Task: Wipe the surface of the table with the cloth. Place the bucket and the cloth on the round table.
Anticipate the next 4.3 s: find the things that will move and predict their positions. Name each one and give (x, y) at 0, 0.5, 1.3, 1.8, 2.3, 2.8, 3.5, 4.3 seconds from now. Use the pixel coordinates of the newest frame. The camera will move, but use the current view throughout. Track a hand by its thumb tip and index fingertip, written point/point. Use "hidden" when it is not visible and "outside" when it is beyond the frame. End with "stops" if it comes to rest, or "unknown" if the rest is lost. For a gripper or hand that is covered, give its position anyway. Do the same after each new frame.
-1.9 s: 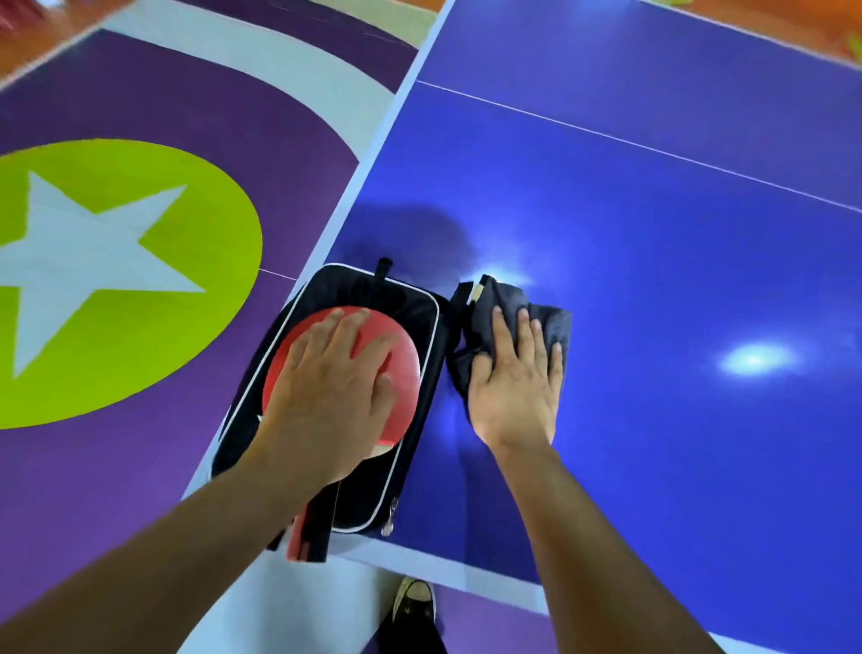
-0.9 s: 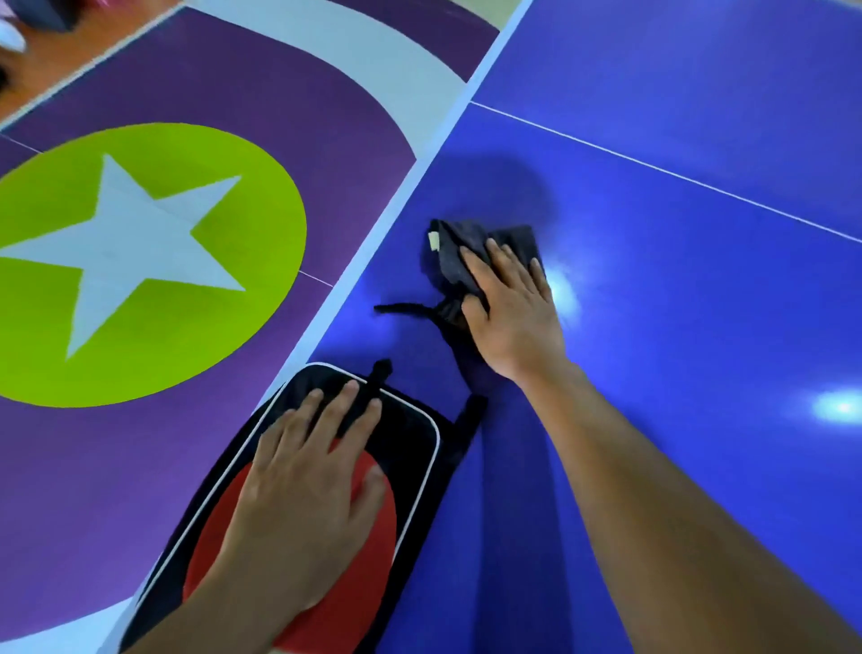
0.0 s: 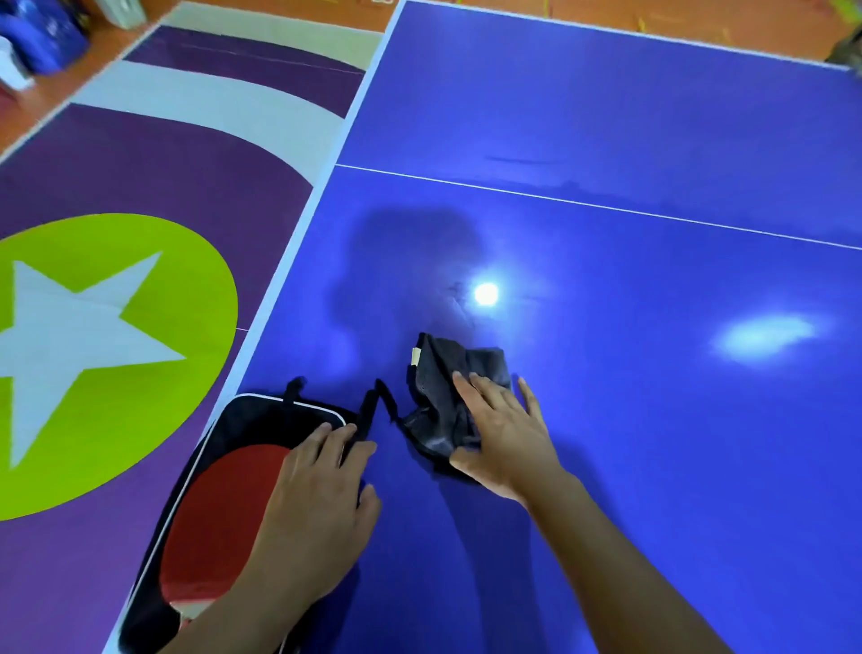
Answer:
dark grey cloth: (450, 398) (428, 414) outside outside outside (20, 29) (229, 35) (328, 176)
left hand: (371, 482)/(374, 441) (284, 554)/(295, 523) outside outside outside outside (160, 14)/(169, 17) (326, 179)/(326, 186)
right hand: (457, 446)/(459, 369) (447, 432)/(457, 405) outside outside outside (16, 35)/(46, 32) (225, 38)/(238, 40) (326, 181)/(334, 175)

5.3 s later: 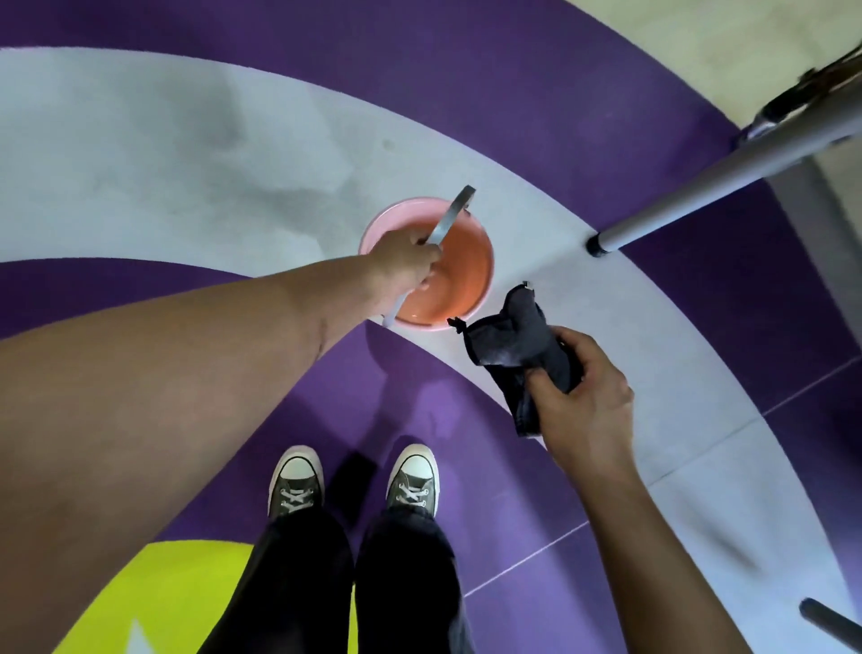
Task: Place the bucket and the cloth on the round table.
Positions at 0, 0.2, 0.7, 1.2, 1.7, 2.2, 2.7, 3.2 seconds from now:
dark grey cloth: (520, 348) (547, 365) hidden hidden hidden hidden hidden hidden
pink bucket with grey handle: (428, 264) (416, 295) outside hidden hidden hidden hidden hidden
left hand: (435, 251)/(439, 244) (430, 276)/(433, 272) unknown
right hand: (537, 370)/(543, 333) (567, 389)/(576, 346) unknown

